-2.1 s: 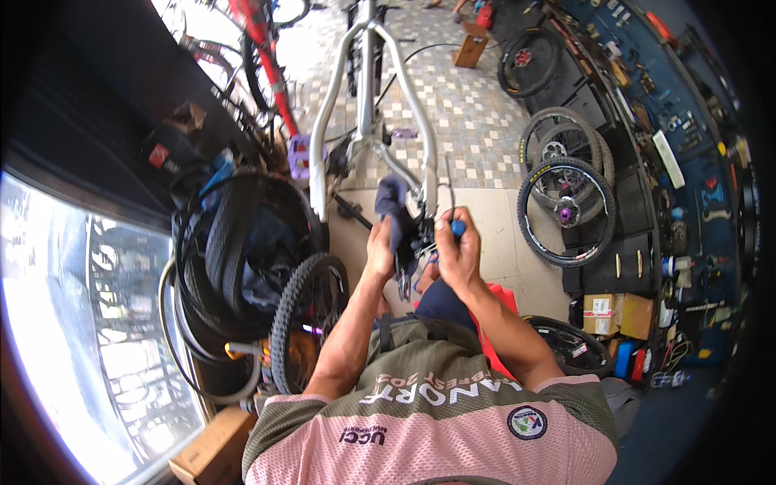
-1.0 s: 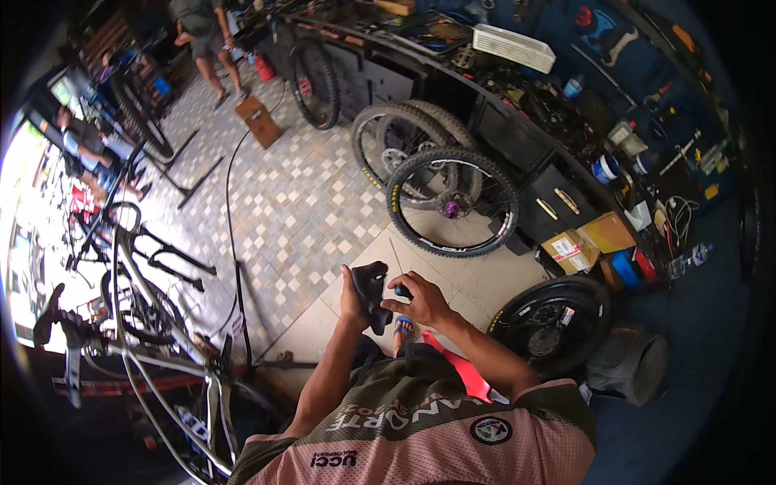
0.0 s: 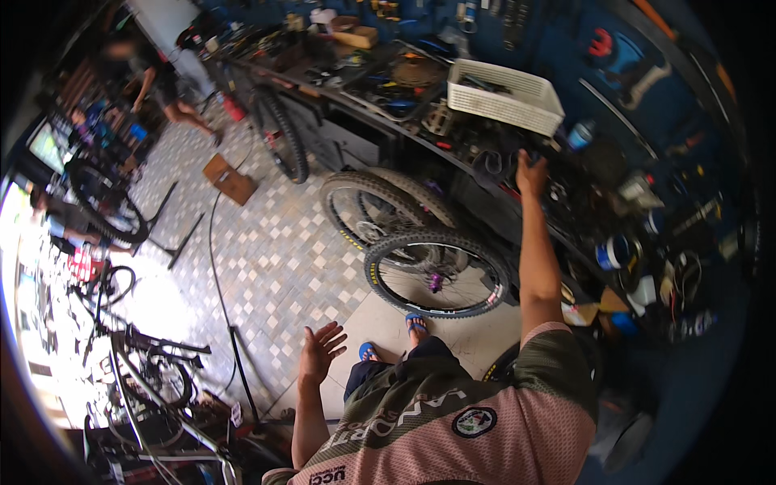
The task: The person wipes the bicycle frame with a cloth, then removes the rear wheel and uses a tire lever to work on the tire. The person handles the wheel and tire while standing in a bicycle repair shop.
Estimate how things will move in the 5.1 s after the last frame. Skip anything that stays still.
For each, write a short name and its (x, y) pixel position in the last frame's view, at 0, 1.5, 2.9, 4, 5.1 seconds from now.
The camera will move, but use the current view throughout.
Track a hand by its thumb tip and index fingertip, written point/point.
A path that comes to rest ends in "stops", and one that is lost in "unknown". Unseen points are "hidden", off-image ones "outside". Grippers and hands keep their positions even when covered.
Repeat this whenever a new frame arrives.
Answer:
silver bicycle frame: (152, 400) (165, 422) (162, 384) (172, 389) (176, 397)
left hand: (304, 329)/(335, 326) (164, 462)/(162, 480) (138, 447)/(142, 464) (134, 431)/(139, 439) (142, 429)/(140, 444)
right hand: (516, 150)/(532, 154) (111, 292)/(101, 283) (123, 245)/(111, 242) (132, 244)/(131, 237) (129, 246)/(128, 238)

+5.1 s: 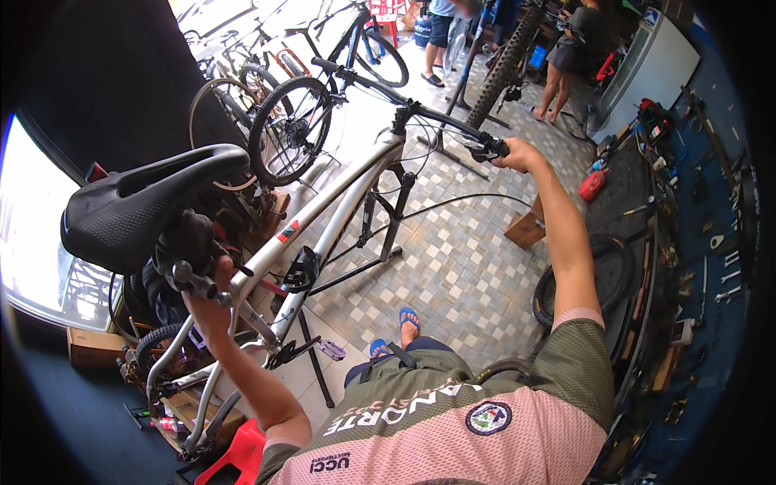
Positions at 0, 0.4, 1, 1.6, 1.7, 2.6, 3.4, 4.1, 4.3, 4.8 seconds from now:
silver bicycle frame: (291, 255) (290, 260) (285, 263) (288, 260) (288, 258) (279, 263) (281, 260) (257, 283) (264, 284) (256, 304)
left hand: (221, 263)/(192, 250) (214, 341)/(198, 341) (211, 337)/(216, 353) (213, 339)/(218, 355) (213, 339)/(218, 355) (212, 336)/(218, 352) (213, 335)/(219, 351) (198, 390)/(188, 394) (215, 390)/(205, 398) (214, 379)/(205, 383)
right hand: (493, 166)/(500, 157) (494, 167)/(501, 158) (487, 151)/(504, 160) (491, 174)/(502, 168) (491, 173)/(502, 168) (488, 167)/(503, 162) (487, 168)/(503, 165) (427, 265)/(433, 233) (394, 377)/(396, 357) (424, 446)/(426, 440)

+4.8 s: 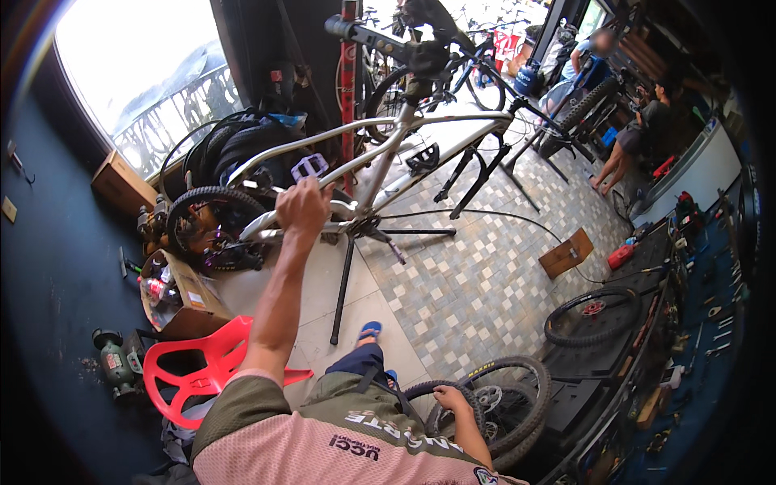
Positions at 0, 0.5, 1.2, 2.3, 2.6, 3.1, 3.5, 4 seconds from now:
silver bicycle frame: (400, 152) (373, 167) (373, 167) (368, 169) (363, 170) (368, 163) (405, 146) (406, 139)
red and black bike repair stand: (348, 91) (348, 91) (348, 91) (348, 91) (348, 91) (335, 99) (353, 81) (354, 68)
left hand: (329, 187)/(313, 190) (338, 330)/(342, 312) (279, 333)/(280, 320) (283, 163)/(287, 174) (279, 172)/(288, 180) (295, 187)/(297, 189) (361, 176)/(361, 177) (348, 187)/(344, 176)
right hand: (432, 393)/(433, 390) (374, 382)/(378, 378) (328, 361)/(331, 353) (317, 192)/(364, 192) (327, 202)/(365, 189) (352, 204)/(387, 188) (421, 181)/(442, 162) (407, 186)/(430, 173)

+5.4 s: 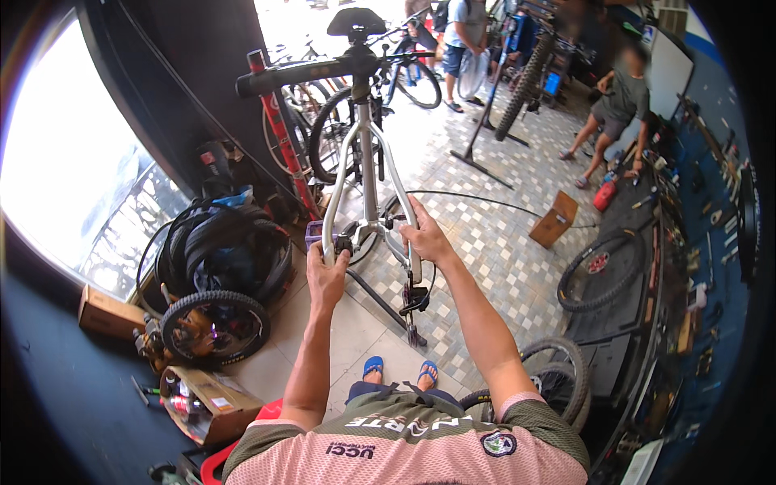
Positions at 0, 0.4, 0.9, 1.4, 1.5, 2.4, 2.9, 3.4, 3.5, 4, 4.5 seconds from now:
red and black bike repair stand: (285, 145) (289, 156) (270, 180) (295, 213) stops
left hand: (347, 252)/(335, 249) (342, 244)/(335, 249) (347, 238)/(341, 247) (331, 357)/(332, 364) (342, 394)/(335, 395) (449, 448)/(453, 440) (453, 444)/(459, 438) outside outside outside outside/(472, 484)
right hand: (402, 227)/(411, 197) (401, 226)/(411, 196) (408, 221)/(418, 192) (472, 346)/(473, 350) (467, 399)/(469, 402) (432, 483)/(431, 481) outside outside outside outside unknown

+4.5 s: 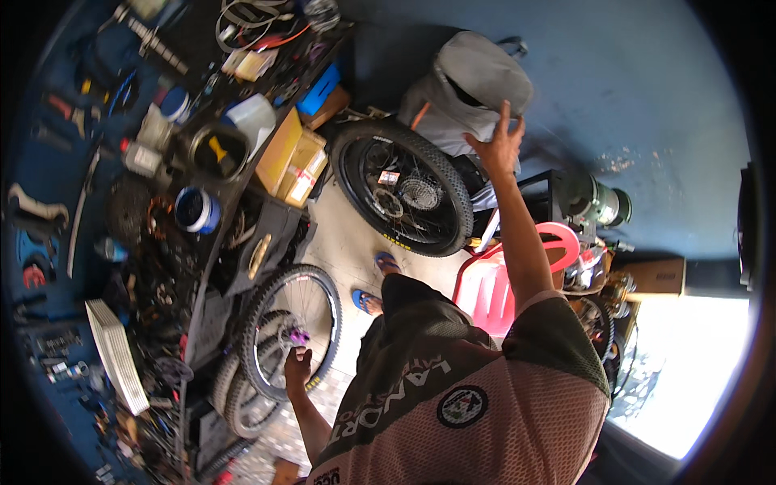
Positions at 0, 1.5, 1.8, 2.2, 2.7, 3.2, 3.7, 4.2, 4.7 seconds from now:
grey backpack: (470, 95) (566, 285) (542, 288) (526, 284) (533, 274) stops
black front bicycle wheel: (400, 186) (400, 186) (400, 186) (400, 186) (401, 189) (377, 213) (355, 227) (356, 225) (334, 240)
light grey garment: (487, 200) (487, 200) (487, 200) (487, 200) (487, 200) (487, 200) (556, 152) (651, 209) (612, 201)
left hand: (310, 350)/(304, 349) (341, 280)/(336, 275) (369, 288)/(362, 282) (376, 308)/(368, 303) (328, 314)/(322, 311) (380, 226)/(344, 222) (359, 221)/(329, 212) (359, 221)/(331, 216) (331, 255)/(306, 242)
right hand: (465, 137)/(499, 104) (587, 314)/(593, 303) (551, 320)/(557, 310) (525, 305)/(534, 295) (459, 197)/(474, 178) (463, 176)/(484, 175) (578, 162)/(583, 159) (656, 197)/(668, 193) (449, 154)/(456, 129)

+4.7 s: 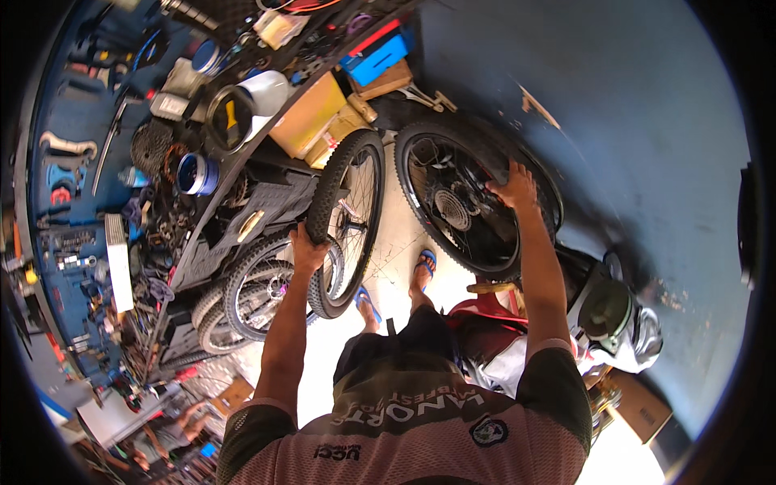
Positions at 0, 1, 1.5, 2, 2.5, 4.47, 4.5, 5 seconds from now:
black front bicycle wheel: (347, 222) (325, 225) stops
black knobby rear wheel with cassette: (458, 200) (421, 217) (385, 262) (360, 356) (325, 382) (332, 418) stops
left hand: (327, 244)/(307, 222) (287, 246)/(269, 227) (288, 242)/(270, 224) (323, 356)/(315, 336) (338, 422)/(312, 412) (334, 431)/(336, 438) (333, 431)/(336, 437) (333, 420)/(335, 431)
right hand: (494, 185)/(516, 158) (449, 225)/(458, 200) (463, 301)/(456, 271) (400, 371)/(365, 357) (347, 409)/(316, 407) (325, 369)/(320, 364) (328, 375)/(322, 370) (354, 377)/(350, 367)

